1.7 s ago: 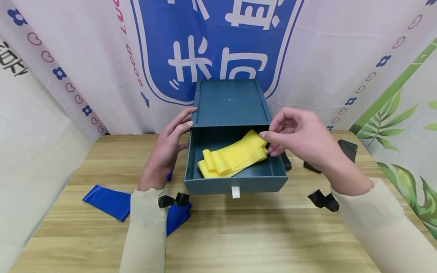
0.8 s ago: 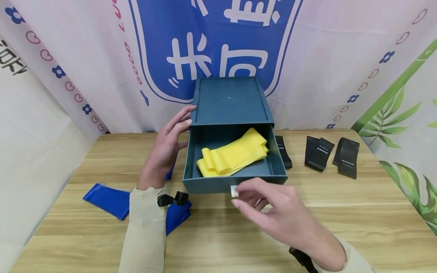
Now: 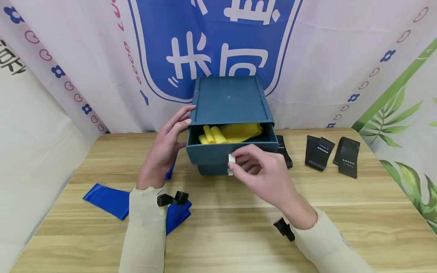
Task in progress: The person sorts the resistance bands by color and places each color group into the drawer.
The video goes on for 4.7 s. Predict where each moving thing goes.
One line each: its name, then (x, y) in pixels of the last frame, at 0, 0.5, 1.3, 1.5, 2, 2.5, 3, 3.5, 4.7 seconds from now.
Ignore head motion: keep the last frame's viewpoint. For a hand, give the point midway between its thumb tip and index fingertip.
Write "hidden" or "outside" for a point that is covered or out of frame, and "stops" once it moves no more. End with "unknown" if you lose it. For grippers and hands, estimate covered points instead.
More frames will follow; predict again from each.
teal top drawer with white tab: (231, 148) (228, 137) (231, 134) stops
teal middle drawer with white tab: hidden (223, 156) (228, 154) (228, 154) (229, 158) (233, 168) (234, 171) (234, 175) (233, 181)
right hand: (225, 162) (224, 145) (226, 155) (224, 158) (224, 165) (226, 184) (227, 187) (228, 195) (277, 168)

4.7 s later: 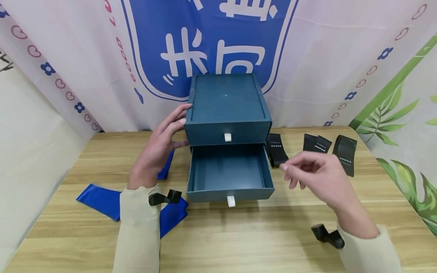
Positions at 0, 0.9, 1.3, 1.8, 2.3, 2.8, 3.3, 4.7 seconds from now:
black resistance band: (277, 150) (277, 150) (275, 149) (275, 145) (283, 146) (281, 147) (281, 139) (211, 170)
right hand: (274, 168) (275, 158) (272, 162) (276, 152) (284, 138) (285, 132) (290, 121) (217, 152)

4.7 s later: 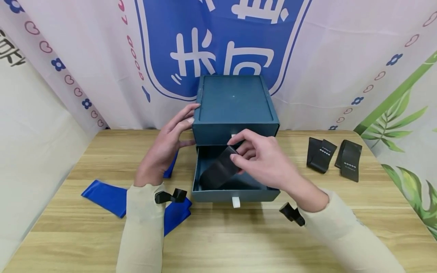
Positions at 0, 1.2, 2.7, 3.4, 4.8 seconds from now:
black resistance band: (220, 170) (229, 175) stops
black resistance band: (320, 155) (320, 155) (320, 155) (312, 152) (305, 147)
right hand: (224, 152) (239, 157) (311, 159) (308, 166) (319, 138)

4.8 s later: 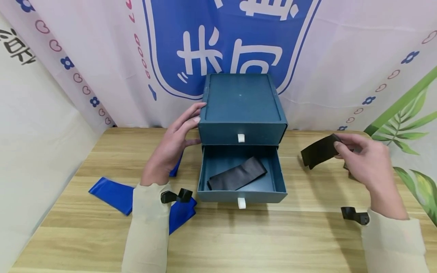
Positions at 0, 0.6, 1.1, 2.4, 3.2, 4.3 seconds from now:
black resistance band: (320, 151) (315, 154) (315, 154) (224, 167) (233, 171) (235, 177)
right hand: (328, 138) (326, 137) (325, 137) (228, 149) (242, 150) (248, 159)

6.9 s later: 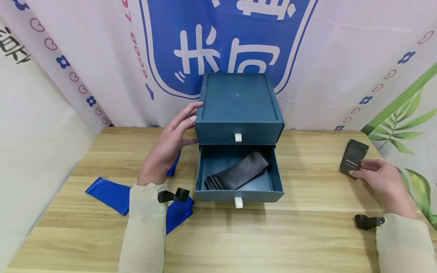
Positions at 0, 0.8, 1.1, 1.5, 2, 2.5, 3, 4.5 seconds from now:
black resistance band: (354, 158) (351, 157) (348, 156) (345, 153) (340, 147) (319, 146) (303, 151) (224, 169)
right hand: (352, 164) (348, 166) (347, 160) (344, 151) (343, 136) (323, 135) (305, 138) (223, 151)

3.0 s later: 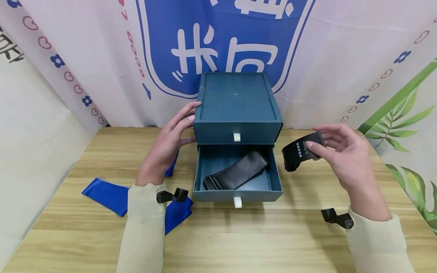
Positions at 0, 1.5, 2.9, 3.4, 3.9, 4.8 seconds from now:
teal middle drawer with white tab: (238, 184) (238, 184) (238, 184) (238, 184) (238, 184) (236, 170)
black resistance band: (302, 150) (224, 169) (241, 172) stops
right hand: (304, 137) (221, 151) (250, 153) (259, 165) (244, 205) (231, 182)

